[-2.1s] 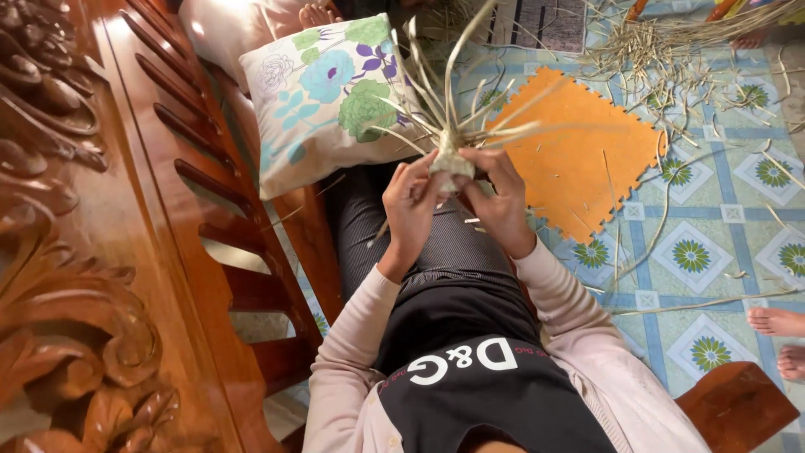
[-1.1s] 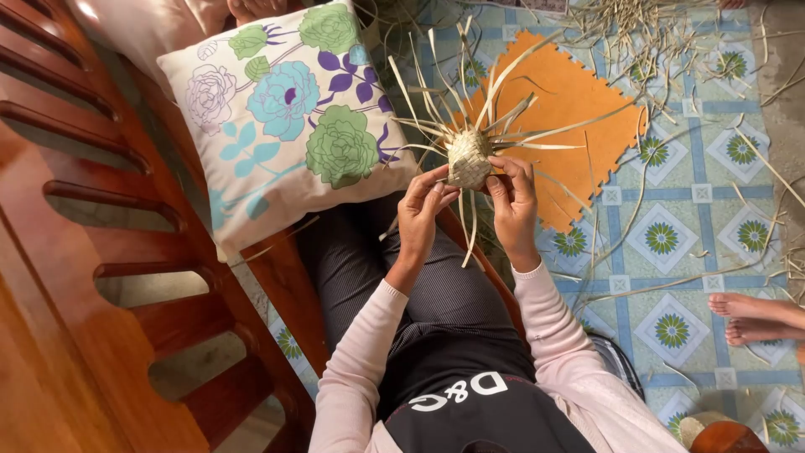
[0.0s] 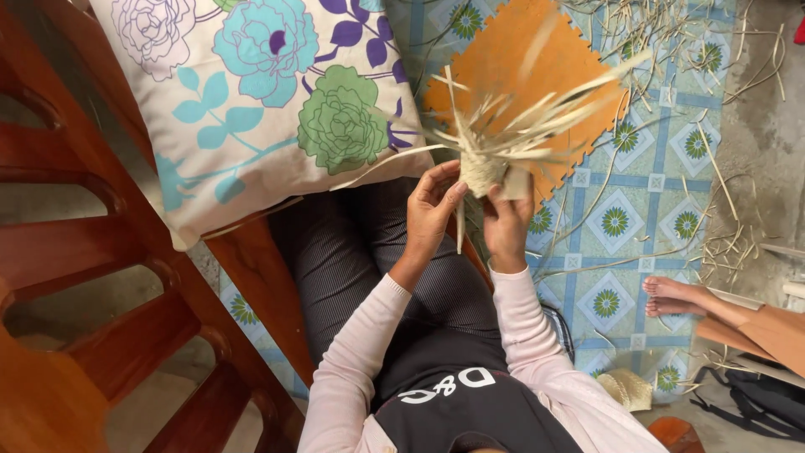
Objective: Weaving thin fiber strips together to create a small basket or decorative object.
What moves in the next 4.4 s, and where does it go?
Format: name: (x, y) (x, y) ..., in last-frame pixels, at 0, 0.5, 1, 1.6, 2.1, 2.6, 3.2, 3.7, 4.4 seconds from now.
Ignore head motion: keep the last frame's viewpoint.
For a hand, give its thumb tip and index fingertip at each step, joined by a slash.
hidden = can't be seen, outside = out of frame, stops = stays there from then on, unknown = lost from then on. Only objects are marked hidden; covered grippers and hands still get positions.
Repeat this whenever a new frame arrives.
small woven fiber basket with loose strips: (483, 167) (480, 169) (493, 191) (498, 235) (510, 261) (482, 284) (453, 294) (447, 296) (445, 291)
left hand: (465, 183)/(456, 164) (463, 180)/(456, 168) (456, 210)/(457, 201) (435, 220)/(441, 212) (493, 261)/(490, 250) (465, 286)/(468, 277) (444, 293)/(448, 284) (437, 294)/(438, 287) (432, 291)/(436, 283)
right hand: (493, 181)/(503, 175) (499, 188)/(505, 170) (509, 203)/(523, 191) (523, 235)/(526, 222) (528, 261)/(529, 242) (500, 275)/(491, 253) (454, 326)/(448, 311) (461, 350)/(438, 342) (443, 321)/(436, 312)

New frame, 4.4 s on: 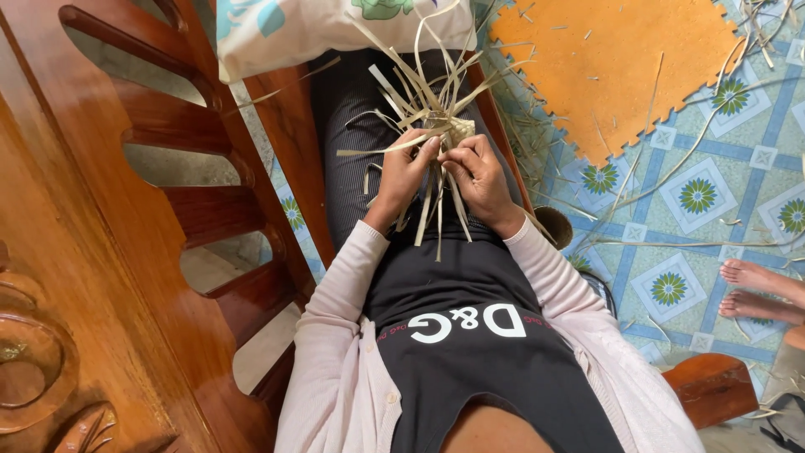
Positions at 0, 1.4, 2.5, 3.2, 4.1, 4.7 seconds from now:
small woven fiber basket with loose strips: (450, 135) (448, 126) (450, 127) (451, 123) (433, 131) (423, 138)
left hand: (438, 137)/(443, 131) (431, 139)/(436, 134) (454, 141)/(457, 141) (459, 135)/(454, 143) (432, 140)/(429, 151) (423, 151)/(421, 165)
right hand: (443, 161)/(438, 155) (454, 164)/(438, 150) (545, 303)/(537, 295) (543, 296)/(555, 286) (467, 196)/(465, 194) (443, 196)/(434, 196)

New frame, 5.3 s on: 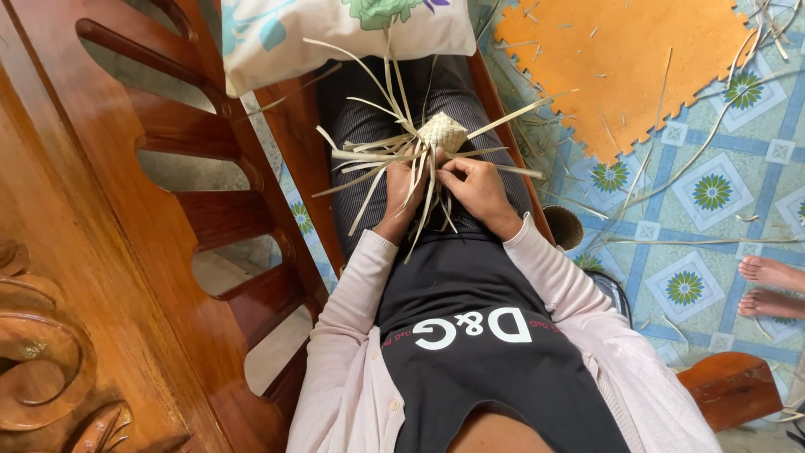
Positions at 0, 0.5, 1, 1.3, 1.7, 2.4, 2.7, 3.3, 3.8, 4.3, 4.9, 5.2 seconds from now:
small woven fiber basket with loose strips: (440, 135) (443, 133) (443, 136) (443, 135) (443, 132) (445, 127) (443, 127) (437, 102) (442, 101) (443, 122) (440, 119) (442, 113)
left hand: (445, 147)/(443, 153) (450, 149)/(445, 151) (449, 135)/(445, 136) (449, 135)/(445, 135) (437, 123)/(443, 131) (460, 132)/(451, 129) (460, 129)/(450, 132) (435, 111)/(429, 108) (431, 123)/(439, 101) (449, 134)/(439, 114) (434, 124)/(439, 112) (424, 122)/(439, 106)
right hand: (436, 172)/(439, 174) (443, 173)/(444, 173) (444, 172)/(453, 179) (444, 172)/(455, 179) (447, 162)/(447, 168) (448, 158)/(452, 157) (446, 160)/(449, 162) (448, 155)/(451, 153) (449, 155)/(455, 153) (433, 169)/(446, 181) (443, 171)/(447, 174) (458, 166)/(459, 167)

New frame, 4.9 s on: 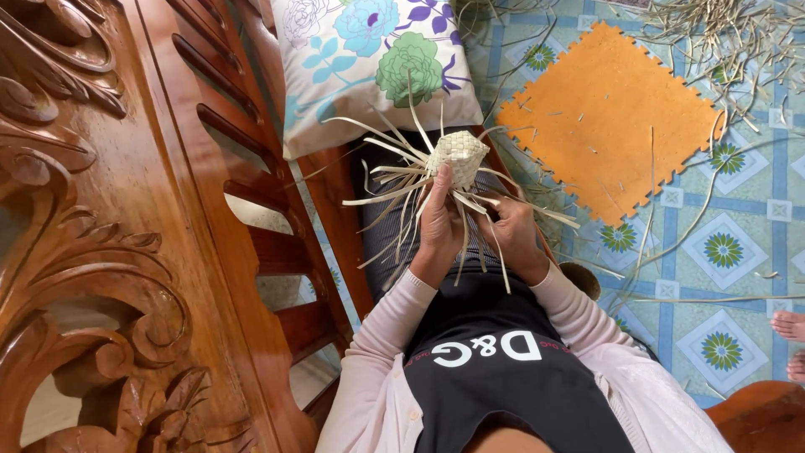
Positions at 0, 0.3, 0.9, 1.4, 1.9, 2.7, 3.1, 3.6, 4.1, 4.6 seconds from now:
small woven fiber basket with loose strips: (457, 160) (458, 157) (471, 170) (457, 160) (464, 156) (461, 165) (447, 161) (463, 167) (462, 174) (455, 164)
left hand: (452, 165)/(455, 159) (444, 166)/(455, 156) (462, 187)/(475, 179) (446, 168)/(465, 155) (460, 174)/(470, 155) (461, 180)/(456, 165) (423, 159)/(447, 148) (465, 179)/(465, 165) (459, 186)/(456, 176) (438, 170)/(458, 151)
right hand: (462, 197)/(465, 201) (473, 194)/(474, 196) (473, 205)/(475, 211) (469, 206)/(474, 208) (480, 193)/(484, 186) (474, 200)/(476, 205) (477, 199)/(486, 199) (478, 199)/(484, 195) (474, 209)/(483, 208) (493, 204)/(493, 202)

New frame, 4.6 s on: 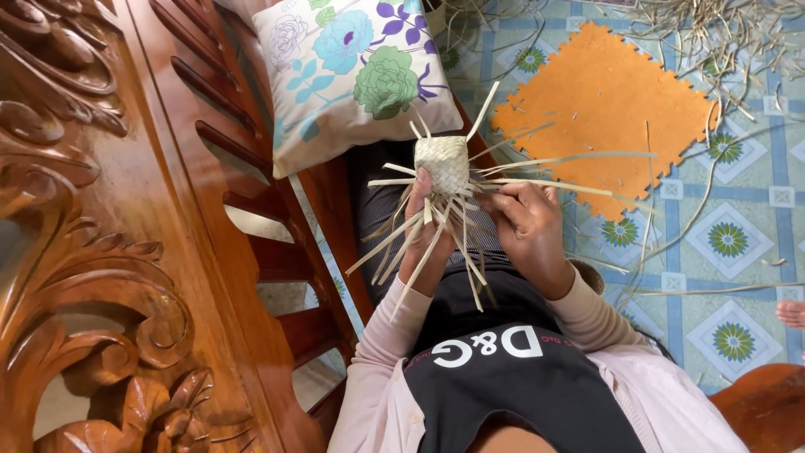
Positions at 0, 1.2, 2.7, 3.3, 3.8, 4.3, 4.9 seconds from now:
small woven fiber basket with loose strips: (441, 166) (447, 178) (453, 190) (451, 188) (451, 197) stops
left hand: (426, 173)/(445, 154) (427, 184)/(446, 163) (441, 195)/(444, 172) (431, 187)/(446, 169) (441, 210)/(442, 181) (445, 215)/(438, 185) (441, 208)/(449, 177)
right hand: (480, 203)/(479, 201) (477, 213)/(484, 205) (472, 220)/(477, 214) (468, 226)/(472, 223) (460, 229)/(470, 223) (461, 233)/(473, 230) (467, 228)/(478, 224)

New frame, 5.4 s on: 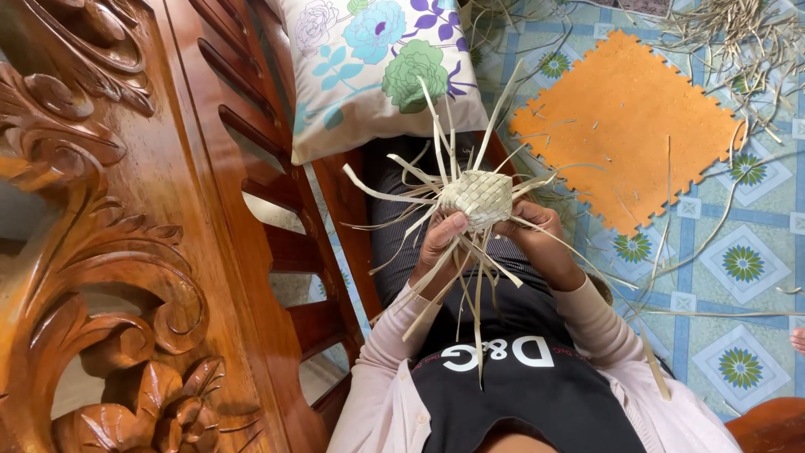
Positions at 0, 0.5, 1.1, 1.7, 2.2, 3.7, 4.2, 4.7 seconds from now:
small woven fiber basket with loose strips: (477, 199) (459, 187) (480, 203) (449, 189) (436, 202) (473, 183) (457, 179) (467, 173)
left hand: (466, 220)/(468, 194) (431, 194)/(458, 177) (456, 211)/(474, 188) (439, 204)/(460, 184) (440, 197)/(460, 182) (426, 191)/(443, 187) (425, 186)/(436, 181) (472, 217)/(474, 217)
right hand: (480, 225)/(496, 226) (509, 211)/(511, 209) (491, 216)/(490, 225) (487, 221)/(486, 213) (486, 218)/(479, 204) (490, 216)/(492, 218) (484, 226)/(487, 219) (473, 218)/(477, 216)

